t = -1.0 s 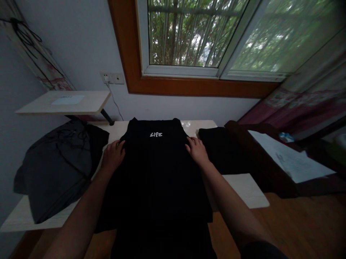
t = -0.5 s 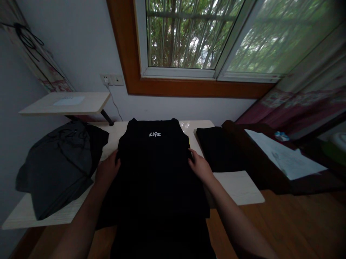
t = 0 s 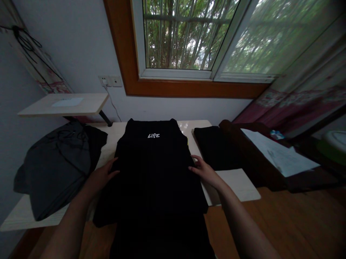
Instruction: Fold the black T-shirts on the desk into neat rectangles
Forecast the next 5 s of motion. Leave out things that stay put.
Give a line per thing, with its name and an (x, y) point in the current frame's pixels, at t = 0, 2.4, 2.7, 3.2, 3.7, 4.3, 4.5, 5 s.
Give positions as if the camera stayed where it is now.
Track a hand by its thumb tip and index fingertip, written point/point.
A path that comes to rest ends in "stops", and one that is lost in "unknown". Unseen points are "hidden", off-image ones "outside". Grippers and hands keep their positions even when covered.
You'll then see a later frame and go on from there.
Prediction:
black T-shirt with yellow and white print: (152, 170) (148, 169) (147, 169) (143, 162) (134, 167) (142, 167) (156, 176) (169, 183)
left hand: (117, 170)/(116, 158) (161, 184)/(165, 171) (161, 186)/(169, 171) (148, 175)/(153, 162) (104, 178)/(107, 169) (127, 175)/(128, 159) (141, 192)/(146, 174) (145, 155)/(142, 155)

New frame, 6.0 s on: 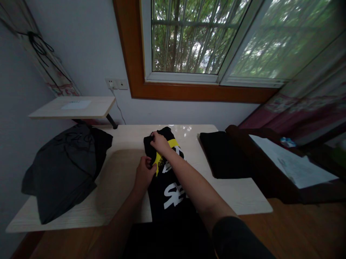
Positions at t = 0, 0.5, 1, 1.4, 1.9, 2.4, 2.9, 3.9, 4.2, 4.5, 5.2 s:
black T-shirt with yellow and white print: (170, 190) (170, 190) (173, 190) (173, 190) (166, 186) (164, 185) (161, 184) (150, 179) (150, 179) (154, 174) (160, 167)
left hand: (155, 165)/(151, 160) (148, 173)/(143, 168) (145, 154)/(143, 151) (148, 142)/(144, 134) (145, 136)/(142, 132) (145, 137)/(143, 131) (147, 143)/(143, 136) (133, 146)/(130, 140) (134, 145)/(131, 139) (140, 141)/(137, 135) (142, 149)/(139, 148)
right hand: (154, 142)/(152, 137) (148, 144)/(146, 141) (170, 152)/(167, 148) (174, 162)/(171, 155) (173, 162)/(171, 154) (173, 162)/(171, 153) (174, 161)/(171, 153) (166, 152)/(164, 146) (163, 150)/(162, 148) (170, 144)/(167, 146) (174, 152)/(173, 145)

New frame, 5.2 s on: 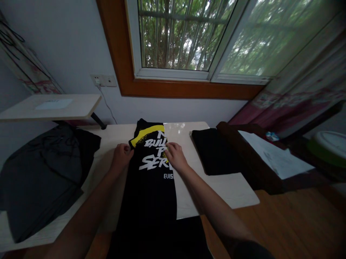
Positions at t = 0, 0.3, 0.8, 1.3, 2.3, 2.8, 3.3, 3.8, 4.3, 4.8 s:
black T-shirt with yellow and white print: (152, 167) (151, 167) (152, 167) (152, 166) (152, 166) (152, 158) (151, 160) stops
left hand: (132, 150)/(130, 149) (135, 165)/(132, 164) (134, 169)/(135, 160) (135, 166)/(135, 162) (131, 143)/(135, 141) (134, 136)/(135, 131) (133, 164)/(135, 156) (133, 179)/(136, 169) (134, 180)/(138, 173) (139, 208)/(141, 197)
right hand: (166, 151)/(165, 145) (166, 169)/(164, 160) (168, 169)/(165, 161) (167, 167)/(164, 160) (166, 147)/(163, 143) (162, 140)/(162, 135) (164, 176)/(162, 175) (175, 199)/(174, 197) (181, 196)/(185, 195) (186, 197)/(186, 195)

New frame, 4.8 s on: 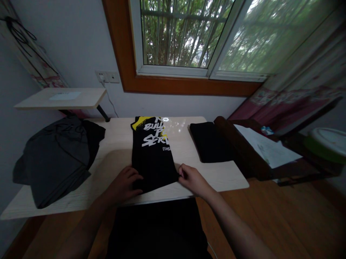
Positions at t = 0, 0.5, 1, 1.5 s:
left hand: (140, 188)/(142, 178) (130, 194)/(132, 196) (134, 180)/(135, 182) (138, 148)/(135, 149)
right hand: (182, 179)/(182, 177) (183, 189)/(179, 188) (173, 171)/(170, 172) (166, 167)/(166, 168)

